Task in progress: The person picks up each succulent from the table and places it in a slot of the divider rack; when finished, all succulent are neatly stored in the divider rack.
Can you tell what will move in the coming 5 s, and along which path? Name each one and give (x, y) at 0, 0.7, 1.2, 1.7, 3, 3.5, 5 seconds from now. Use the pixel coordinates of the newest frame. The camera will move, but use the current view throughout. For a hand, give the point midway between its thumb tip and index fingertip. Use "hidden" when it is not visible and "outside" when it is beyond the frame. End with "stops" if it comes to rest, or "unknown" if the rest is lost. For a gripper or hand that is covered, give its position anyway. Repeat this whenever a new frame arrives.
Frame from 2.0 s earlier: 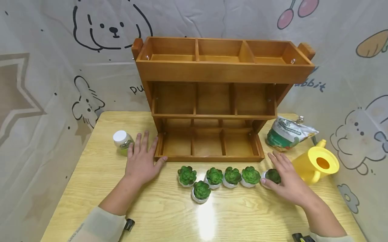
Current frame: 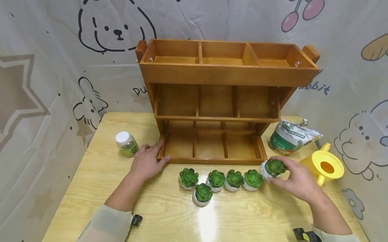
green succulent in white pot: (273, 169) (262, 156) (251, 148) (237, 138) (195, 113) (184, 108) (176, 107)
right hand: (267, 167) (258, 156) (248, 149) (234, 140) (194, 116) (183, 111) (174, 108)

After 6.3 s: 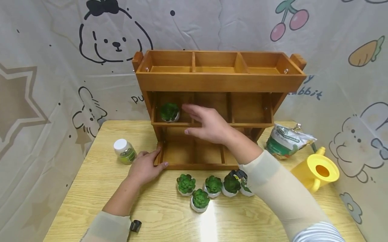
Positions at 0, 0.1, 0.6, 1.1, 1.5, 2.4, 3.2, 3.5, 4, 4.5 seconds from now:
right hand: (184, 118) (186, 120) (194, 127) (205, 134) (214, 141) (232, 159) (242, 173) (243, 178) (244, 181) (244, 183)

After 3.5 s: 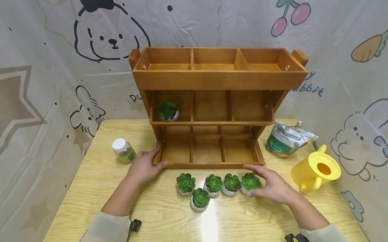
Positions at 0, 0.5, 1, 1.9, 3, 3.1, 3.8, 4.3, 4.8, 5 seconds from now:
green succulent in white pot: (250, 184) (250, 183) (250, 184) (251, 180) (249, 163) (247, 162) (242, 152) (237, 145) (233, 134) (231, 130)
right hand: (243, 177) (244, 180) (244, 182) (247, 180) (245, 162) (244, 161) (239, 152) (234, 145) (231, 135) (229, 130)

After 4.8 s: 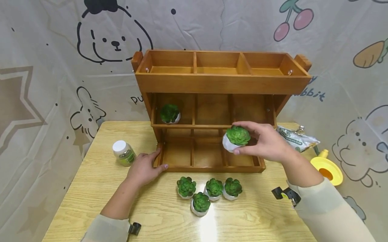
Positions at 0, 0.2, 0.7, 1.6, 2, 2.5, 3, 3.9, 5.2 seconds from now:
green succulent in white pot: (236, 138) (235, 134) (231, 125) (220, 114) (218, 113) (214, 114) stops
right hand: (232, 138) (231, 134) (227, 126) (217, 115) (214, 113) (209, 114) (208, 115) (210, 115) (228, 122)

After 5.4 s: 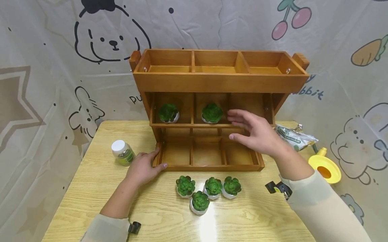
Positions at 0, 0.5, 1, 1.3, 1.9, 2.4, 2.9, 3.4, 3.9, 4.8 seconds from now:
right hand: (228, 124) (231, 134) (232, 143) (233, 149) (231, 160) (228, 171) (227, 182) (226, 185) stops

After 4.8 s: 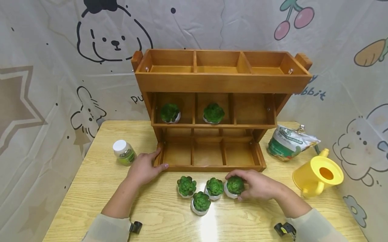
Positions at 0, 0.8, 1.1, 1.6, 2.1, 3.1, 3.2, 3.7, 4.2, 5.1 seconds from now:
green succulent in white pot: (235, 186) (241, 174) (244, 168) (252, 154) (257, 142) (260, 125) (260, 123) (261, 114) (258, 112) (252, 114)
right hand: (230, 186) (236, 173) (240, 167) (247, 153) (253, 141) (256, 123) (256, 121) (256, 113) (253, 111) (248, 114)

